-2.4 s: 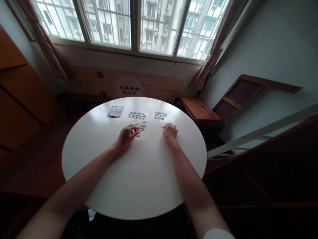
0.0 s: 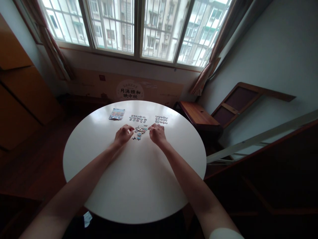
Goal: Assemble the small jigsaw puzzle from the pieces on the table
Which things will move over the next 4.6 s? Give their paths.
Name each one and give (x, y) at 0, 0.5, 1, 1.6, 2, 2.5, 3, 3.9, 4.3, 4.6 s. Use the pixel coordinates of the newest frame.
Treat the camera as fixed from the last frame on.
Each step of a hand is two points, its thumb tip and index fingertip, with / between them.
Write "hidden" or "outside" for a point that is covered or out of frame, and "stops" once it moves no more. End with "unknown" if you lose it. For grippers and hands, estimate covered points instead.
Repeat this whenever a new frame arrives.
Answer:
small jigsaw piece: (134, 139) (134, 139) (134, 138) (139, 137) (140, 135) stops
left hand: (132, 131)/(134, 131) (134, 139)/(132, 138) (134, 138)/(132, 137) (141, 139)/(139, 138) (141, 139)/(141, 137) (142, 138)/(141, 137) stops
right hand: (151, 130)/(148, 130) (142, 137)/(141, 135) (142, 138)/(140, 136) (142, 136)/(141, 138) (143, 135)/(142, 137) (143, 135)/(142, 136) (144, 135)/(141, 132) stops

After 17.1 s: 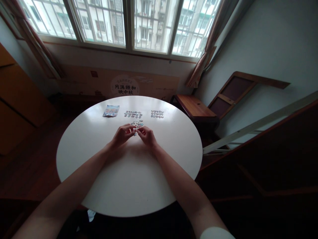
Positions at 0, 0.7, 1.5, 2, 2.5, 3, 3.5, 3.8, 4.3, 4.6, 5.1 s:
small jigsaw piece: (136, 129) (135, 130) (124, 125) (123, 126) (125, 120) stops
left hand: (136, 131)/(137, 129) (136, 131)/(136, 129) (124, 126)/(125, 125) (123, 129)/(123, 129) (130, 126)/(125, 121) (130, 123)/(125, 120) (133, 127)/(132, 126) (134, 130)/(134, 129) (134, 132)/(138, 130) (133, 131)/(137, 129) (132, 131)/(134, 130)

